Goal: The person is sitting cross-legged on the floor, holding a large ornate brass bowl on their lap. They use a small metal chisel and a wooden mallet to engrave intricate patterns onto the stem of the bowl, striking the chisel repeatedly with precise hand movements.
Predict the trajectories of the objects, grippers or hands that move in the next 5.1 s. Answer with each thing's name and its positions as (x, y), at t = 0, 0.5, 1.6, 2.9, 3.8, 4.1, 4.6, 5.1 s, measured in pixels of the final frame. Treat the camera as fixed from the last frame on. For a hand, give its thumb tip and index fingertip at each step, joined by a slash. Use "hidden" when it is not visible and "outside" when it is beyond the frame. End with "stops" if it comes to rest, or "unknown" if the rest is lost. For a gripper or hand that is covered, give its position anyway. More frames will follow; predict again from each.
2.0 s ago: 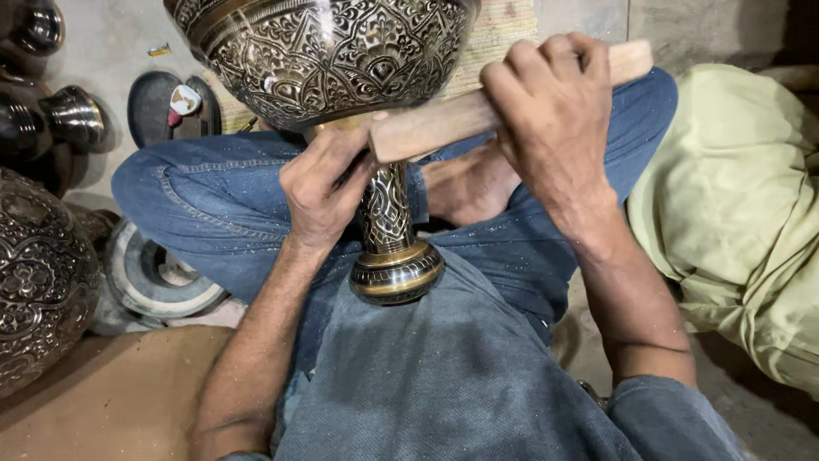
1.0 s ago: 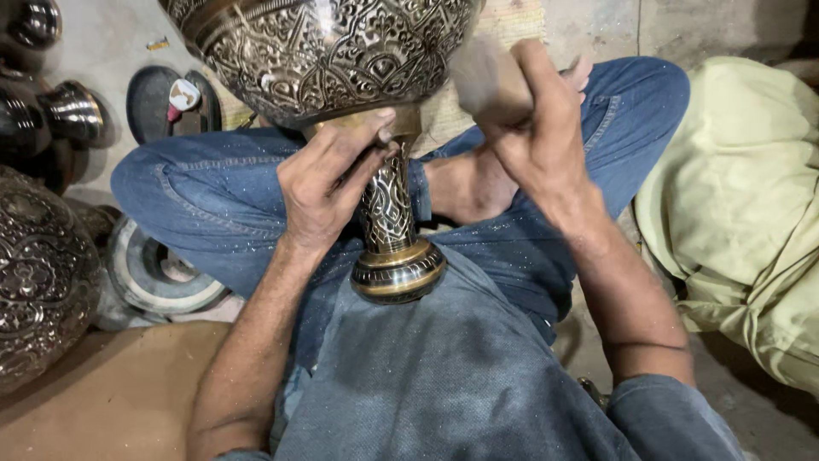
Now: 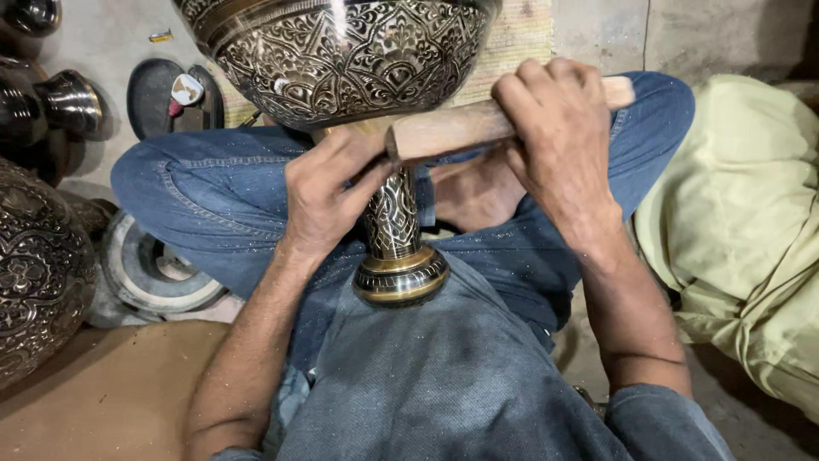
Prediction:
wooden stick mallet: (508, 118) (503, 107) (541, 53) (481, 115) (474, 118) (496, 99) (470, 110) (478, 115)
small metal chisel: (384, 144) (378, 146) (381, 146) (379, 151) (367, 154) hidden hidden hidden
left hand: (391, 162)/(388, 134) (381, 160)/(371, 128) (389, 158)/(377, 127) (379, 169)/(372, 135) (372, 168)/(355, 142) (375, 169)/(364, 144) stops
right hand: (510, 130)/(511, 98) (504, 119)/(492, 70) (479, 82)/(497, 91) (490, 127)/(493, 90) (487, 132)/(473, 90) (490, 100)/(478, 68) (476, 127)/(462, 95) (482, 131)/(473, 87)

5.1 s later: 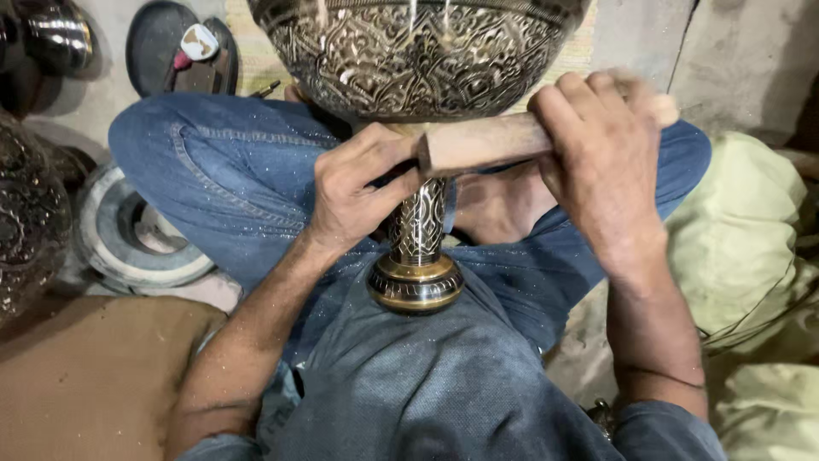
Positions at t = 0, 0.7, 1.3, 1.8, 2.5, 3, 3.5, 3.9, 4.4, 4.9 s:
wooden stick mallet: (544, 133) (544, 136) (534, 139) (543, 120) (555, 123) (556, 120) (546, 113) (551, 120) (544, 126) (526, 102)
left hand: (423, 171)/(423, 136) (427, 174)/(423, 140) (417, 177)/(418, 147) (417, 176)/(410, 148) (416, 173)/(405, 139) (415, 172)/(404, 142) (414, 176)/(399, 135) stops
right hand: (542, 148)/(548, 104) (541, 146)/(555, 114) (537, 154)/(540, 118) (548, 135)/(535, 84) (552, 142)/(548, 92) (556, 136)/(551, 97) (549, 131)/(547, 83) (547, 139)/(545, 89) (543, 138)/(541, 97) (529, 127)/(532, 93)

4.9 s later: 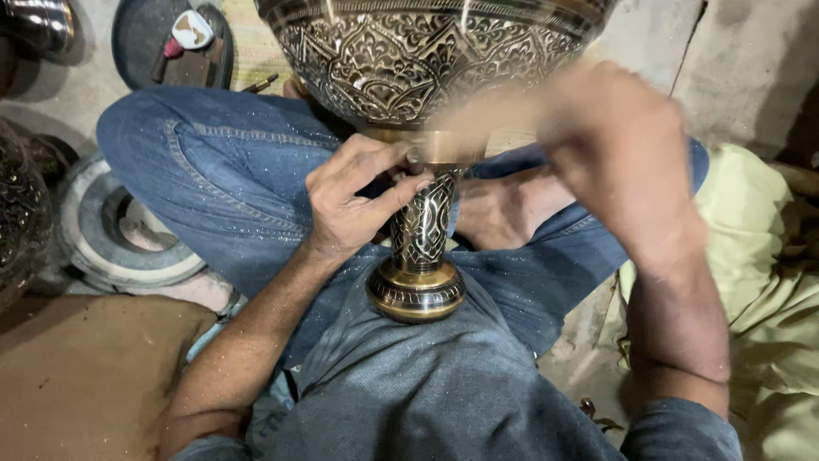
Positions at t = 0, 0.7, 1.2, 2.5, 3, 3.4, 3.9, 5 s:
wooden stick mallet: (544, 115) (602, 102) (549, 127) (581, 17) (543, 163) (551, 154) (528, 159) (539, 161)
small metal chisel: (413, 156) (413, 155) (416, 156) (433, 178) hidden hidden hidden (450, 180)
left hand: (421, 180)/(405, 143) (419, 181)/(409, 142) (415, 181)/(402, 147) (439, 193)/(442, 158) (442, 191)/(444, 156) (440, 193)/(448, 157) (441, 191)/(448, 153) (439, 193)/(454, 156)
right hand: (545, 141)/(551, 107) (553, 146)/(553, 110) (550, 165)/(554, 116) (537, 52)/(608, 4) (547, 181)/(562, 126) (555, 151)/(568, 119) (532, 159)/(544, 136) (548, 165)/(554, 133)

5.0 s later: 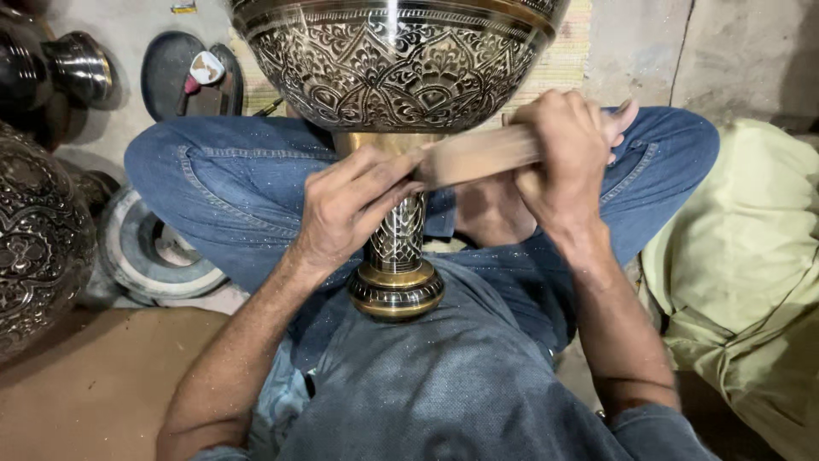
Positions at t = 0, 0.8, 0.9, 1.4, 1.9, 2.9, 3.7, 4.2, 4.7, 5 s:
wooden stick mallet: (516, 147) (513, 150) (512, 147) (515, 140) (503, 138) (553, 102) (524, 128) (527, 131) (513, 134) (517, 142)
small metal chisel: (420, 173) (429, 169) (428, 169) (394, 155) (398, 155) (406, 155) stops
left hand: (413, 187)/(418, 149) (416, 190)/(424, 150) (411, 189)/(422, 150) (398, 175)/(390, 138) (401, 176)/(390, 149) (400, 176)/(395, 139) (400, 177)/(395, 139) (399, 177)/(400, 139) stops
right hand: (526, 150)/(526, 118) (517, 159)/(525, 127) (516, 161)/(523, 129) (538, 166)/(540, 125) (508, 154)/(504, 104) (515, 135)/(520, 109) (520, 139)/(523, 110) (513, 139)/(518, 106) (518, 141)/(519, 112) (523, 140)/(521, 109)

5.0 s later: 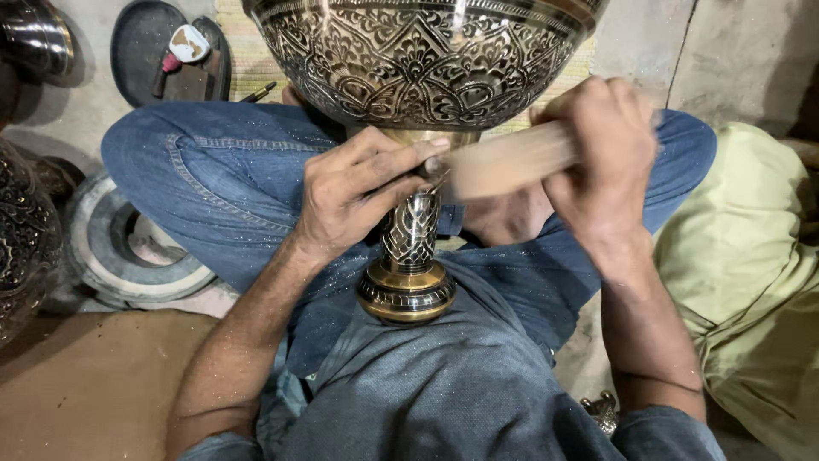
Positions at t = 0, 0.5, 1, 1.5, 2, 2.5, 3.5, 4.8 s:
wooden stick mallet: (544, 152) (580, 133) (550, 149) (548, 164) (539, 158) (553, 148) (538, 146) (540, 124)
small metal chisel: (431, 166) (433, 167) (429, 172) (425, 176) (425, 178) (426, 179) (391, 175) (374, 163)
left hand: (420, 183)/(430, 146) (419, 185)/(427, 149) (416, 187)/(425, 153) (415, 190)/(427, 154) (415, 191)/(425, 158) (415, 194)/(431, 160) (398, 176)/(393, 149) (377, 160)/(371, 141)
right hand: (548, 150)/(553, 120) (543, 145)/(551, 127) (534, 139)/(554, 117) (527, 136)/(550, 121) (528, 144)/(547, 123) (519, 129)/(543, 119) (536, 135)/(541, 109) (532, 117)/(546, 64)

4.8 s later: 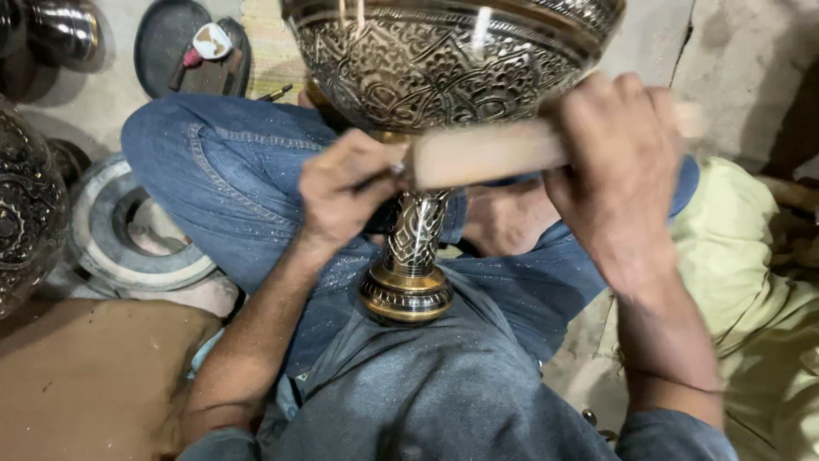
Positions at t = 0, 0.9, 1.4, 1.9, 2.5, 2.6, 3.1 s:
ornate engraved brass pedestal bowl: (442, 90) (452, 98) (456, 99) (455, 103) (472, 98) stops
wooden stick mallet: (554, 143) (617, 84) (491, 273) (489, 268) (580, 144) (591, 147) (628, 164)
small metal chisel: (397, 169) outside outside outside (516, 166) (515, 163) (504, 169)
left hand: (398, 167)/(396, 148) outside outside outside (513, 185)/(522, 149) (507, 187)/(516, 154) (495, 188)/(502, 156)
right hand: (546, 137)/(564, 91) (598, 72)/(596, 58) (466, 280)/(458, 256) (469, 289)/(465, 263) (564, 189)/(605, 129) (574, 183)/(618, 118) (615, 178)/(653, 135)

